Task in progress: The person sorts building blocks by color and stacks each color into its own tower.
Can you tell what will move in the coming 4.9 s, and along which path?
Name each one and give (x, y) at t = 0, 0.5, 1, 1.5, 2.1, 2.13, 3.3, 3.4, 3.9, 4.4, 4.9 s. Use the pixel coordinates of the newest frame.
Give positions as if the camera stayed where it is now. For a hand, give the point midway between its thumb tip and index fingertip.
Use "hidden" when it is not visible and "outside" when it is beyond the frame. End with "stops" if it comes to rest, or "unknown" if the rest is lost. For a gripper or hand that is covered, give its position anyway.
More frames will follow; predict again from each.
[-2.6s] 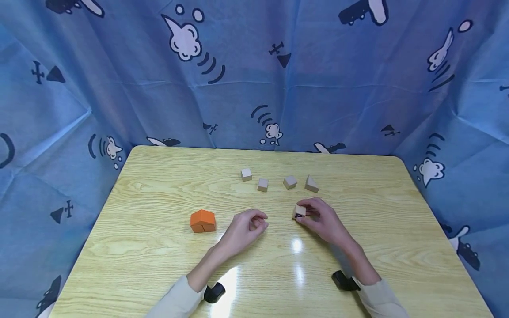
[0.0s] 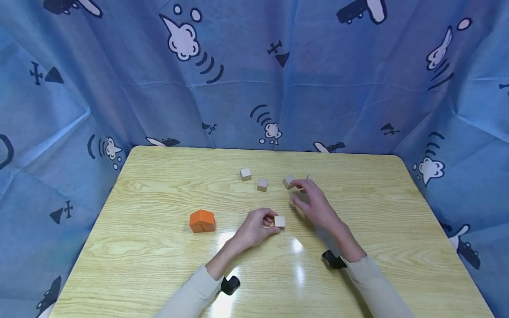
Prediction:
pale wooden cube: (288, 181) (288, 182) (290, 185) (292, 191) (294, 208) (294, 209) (291, 222) stops
right hand: (300, 190) (297, 180) (296, 184) (298, 191) (299, 209) (299, 210) (294, 222) (293, 218) (289, 193) (278, 182) (272, 183)

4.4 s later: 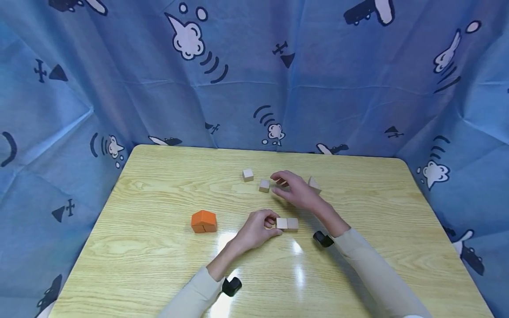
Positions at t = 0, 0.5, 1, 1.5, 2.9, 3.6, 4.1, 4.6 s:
pale wooden cube: (264, 185) (264, 186) (265, 186) (278, 190) (284, 218) stops
right hand: (280, 184) (274, 184) (274, 186) (287, 189) (293, 218) stops

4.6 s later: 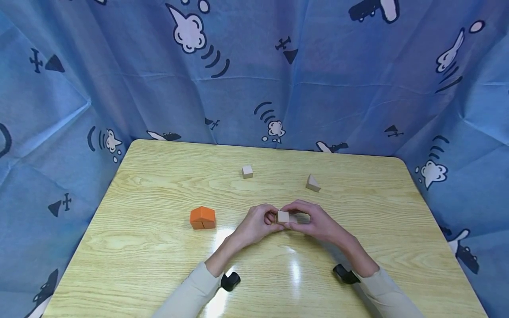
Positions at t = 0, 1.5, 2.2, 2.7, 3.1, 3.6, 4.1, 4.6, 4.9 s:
pale wooden cube: (247, 172) (247, 172) (247, 172) (253, 177) (257, 179) (271, 184) (284, 189) (295, 200) (297, 209)
right hand: (292, 218) (275, 174) (257, 172) (258, 179) (264, 178) (277, 183) (289, 189) (300, 200) (303, 208)

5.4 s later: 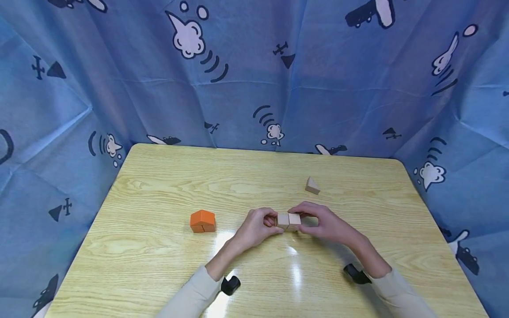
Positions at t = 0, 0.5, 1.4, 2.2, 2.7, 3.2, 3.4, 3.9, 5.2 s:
wooden triangular block: (312, 185) (312, 185) (312, 185) (312, 185) (313, 187) (312, 186) (315, 187) (316, 190) (296, 213)
right hand: (301, 219) (301, 220) (309, 203) (316, 189) (316, 189) (320, 185) (320, 186) (321, 187) (302, 211)

